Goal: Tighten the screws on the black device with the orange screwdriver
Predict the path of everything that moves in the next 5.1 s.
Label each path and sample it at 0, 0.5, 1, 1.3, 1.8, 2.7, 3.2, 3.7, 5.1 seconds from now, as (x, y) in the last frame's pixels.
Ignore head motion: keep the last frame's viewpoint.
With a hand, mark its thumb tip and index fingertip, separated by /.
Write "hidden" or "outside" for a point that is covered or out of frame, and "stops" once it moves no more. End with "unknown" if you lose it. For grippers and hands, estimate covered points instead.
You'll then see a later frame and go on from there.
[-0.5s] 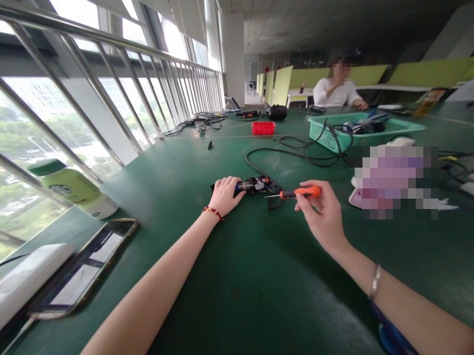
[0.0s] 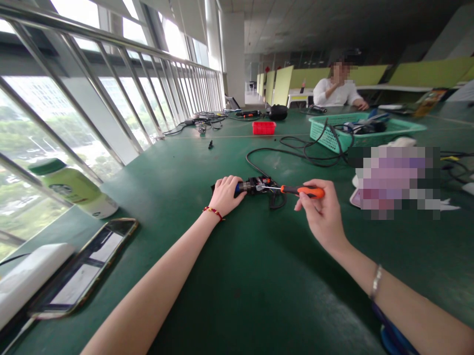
orange and black screwdriver: (299, 190) (297, 192) (295, 196) (296, 195) (293, 195) (293, 192) (287, 197) (288, 201) (293, 201)
right hand: (300, 195)/(305, 188) (300, 194)/(298, 187) (296, 200)/(301, 195) (299, 198)/(299, 190) (297, 201)/(300, 188) (298, 198)/(302, 183) (292, 206)/(293, 189) (288, 207)/(291, 193) (293, 199)/(292, 195)

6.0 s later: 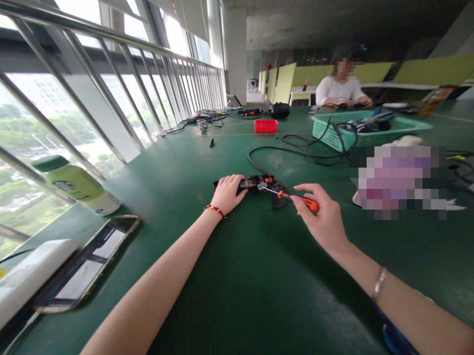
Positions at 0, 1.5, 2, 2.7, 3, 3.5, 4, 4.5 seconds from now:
orange and black screwdriver: (296, 199) (296, 201) (303, 198) (302, 192) (302, 196) (303, 192) stops
right hand: (293, 199)/(296, 190) (295, 204)/(289, 202) (303, 199)/(296, 200) (304, 194)/(309, 181) (302, 193)/(303, 188) (303, 193)/(305, 185) (302, 196)/(309, 183) (301, 196)/(306, 185)

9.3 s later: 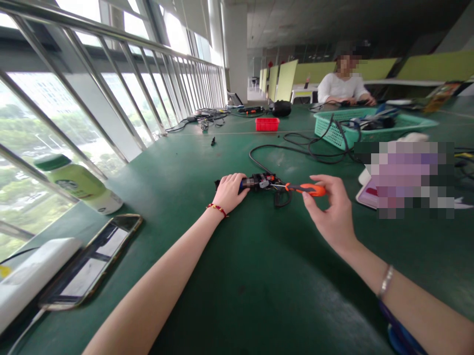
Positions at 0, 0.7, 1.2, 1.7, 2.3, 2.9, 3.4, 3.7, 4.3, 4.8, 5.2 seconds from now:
orange and black screwdriver: (303, 188) (301, 196) (301, 195) (302, 188) (302, 196) (289, 205) (288, 207) (287, 208) (285, 209) (293, 198) (290, 202)
black corded device: (245, 182) (245, 181) (245, 182) (245, 183) (245, 182) (203, 187) (154, 189) (159, 188) (151, 182) (239, 180) (241, 180)
left hand: (247, 189)/(246, 181) (247, 188)/(247, 176) (247, 189)/(249, 179) (248, 189)/(249, 179) (250, 189)/(249, 178) (210, 188)/(203, 183) (163, 188)/(156, 180) (163, 189)/(161, 182) (156, 183)/(158, 174) (240, 187)/(240, 176) (236, 180)/(237, 172)
right hand: (304, 195)/(310, 181) (300, 197)/(302, 188) (300, 197)/(303, 188) (304, 196)/(309, 182) (299, 196)/(298, 190) (283, 211)/(276, 205) (282, 214)/(274, 209) (281, 215)/(274, 209) (279, 216)/(273, 210) (286, 206)/(283, 196) (284, 208)/(281, 201)

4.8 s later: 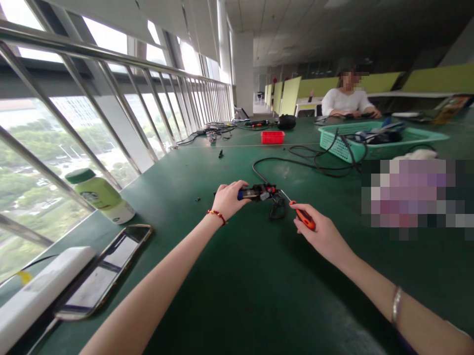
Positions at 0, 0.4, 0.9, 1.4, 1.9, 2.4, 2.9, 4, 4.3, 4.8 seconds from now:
orange and black screwdriver: (301, 212) (298, 216) (297, 216) (298, 216) (300, 217) (295, 222) (295, 224) (293, 226) (293, 226) (304, 212)
left hand: (248, 199)/(247, 189) (244, 192)/(244, 184) (195, 203)/(202, 201) (196, 202)/(199, 204) (206, 199)/(209, 200) (247, 192)/(251, 194) (251, 196)/(254, 197) (261, 197)/(265, 195) (259, 196)/(263, 195) (253, 199)/(253, 187)
right hand: (294, 220)/(290, 210) (292, 223)/(289, 215) (292, 225)/(287, 217) (293, 221)/(289, 215) (295, 222)/(288, 218) (290, 229)/(284, 225) (290, 232)/(283, 227) (287, 237)/(281, 229) (288, 235)/(282, 227) (302, 217)/(300, 211)

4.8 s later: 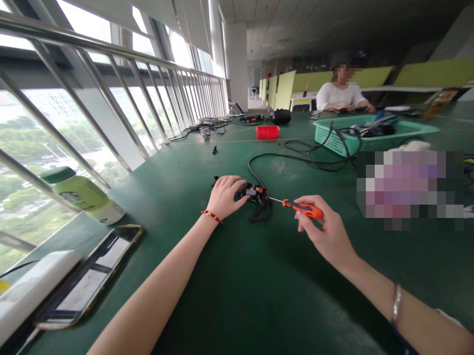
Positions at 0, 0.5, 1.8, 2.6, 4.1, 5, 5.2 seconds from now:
left hand: (248, 196)/(247, 183) (249, 201)/(251, 190) stops
right hand: (298, 213)/(295, 207) (297, 217)/(293, 209) (301, 215)/(302, 205) (301, 216)/(303, 206) (302, 214)/(301, 206) (304, 211)/(304, 201) (305, 209)/(306, 199)

